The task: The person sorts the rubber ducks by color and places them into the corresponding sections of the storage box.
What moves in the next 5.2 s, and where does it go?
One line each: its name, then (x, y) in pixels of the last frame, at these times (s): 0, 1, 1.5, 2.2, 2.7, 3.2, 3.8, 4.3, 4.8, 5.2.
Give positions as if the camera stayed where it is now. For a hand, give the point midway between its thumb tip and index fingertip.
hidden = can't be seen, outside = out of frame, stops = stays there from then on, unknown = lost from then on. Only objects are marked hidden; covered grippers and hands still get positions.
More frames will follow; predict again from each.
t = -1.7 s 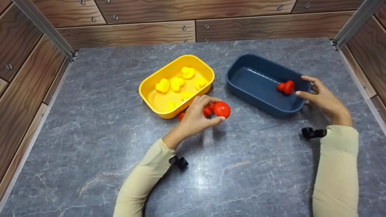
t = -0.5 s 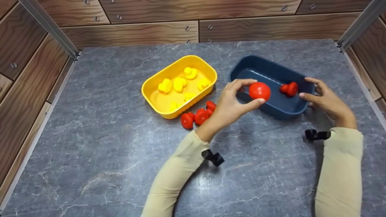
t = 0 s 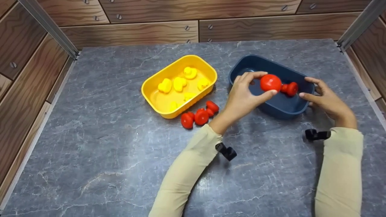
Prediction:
red rubber duck: (271, 83) (260, 79) (256, 77) (276, 85) stops
left hand: (274, 87) (265, 82) (260, 80) (260, 77) (252, 83) (247, 91) (229, 106) (220, 113) (214, 120) (212, 120)

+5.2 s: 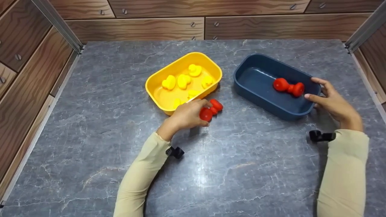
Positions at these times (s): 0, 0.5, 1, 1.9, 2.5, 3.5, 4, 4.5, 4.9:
red rubber duck: (206, 115) (207, 117) (206, 117) (206, 122) (214, 121) (248, 93) (269, 92) (276, 82) (275, 80)
left hand: (215, 119) (215, 121) (212, 120) (213, 123) (220, 122) (246, 94) (267, 92) (276, 84) (277, 82)

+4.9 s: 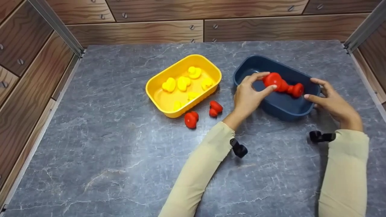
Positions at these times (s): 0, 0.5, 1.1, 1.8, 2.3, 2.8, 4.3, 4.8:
red rubber duck: (273, 81) (272, 80) (263, 82) stops
left hand: (276, 84) (277, 83) (277, 80) (258, 80) (245, 87) (229, 93) (227, 110) (225, 113)

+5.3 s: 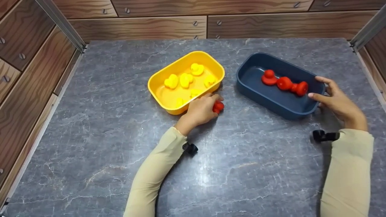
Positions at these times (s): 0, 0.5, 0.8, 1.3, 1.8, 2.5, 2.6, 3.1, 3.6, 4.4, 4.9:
red rubber duck: (218, 107) (221, 105) (222, 103) (225, 101) (230, 99) (250, 89) (253, 88) (263, 79) (265, 77) (266, 82) (266, 82)
left hand: (224, 110) (229, 110) (231, 108) (233, 106) (239, 103) (258, 93) (260, 92) (270, 84) (273, 81) (276, 78) (263, 85)

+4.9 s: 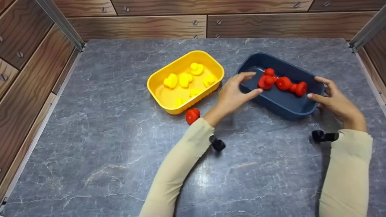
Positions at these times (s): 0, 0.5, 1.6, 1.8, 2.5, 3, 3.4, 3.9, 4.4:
left hand: (263, 86) (247, 96) (208, 106) (205, 107) (203, 116) (202, 119) stops

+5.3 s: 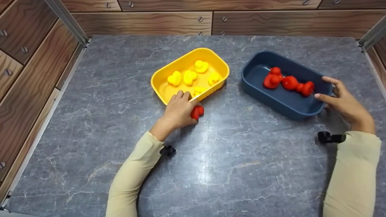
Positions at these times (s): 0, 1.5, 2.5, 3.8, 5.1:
red rubber duck: (197, 112) (218, 95) (273, 89) (290, 94) (296, 93)
left hand: (204, 117) (225, 100) (278, 95) (291, 99) (296, 97)

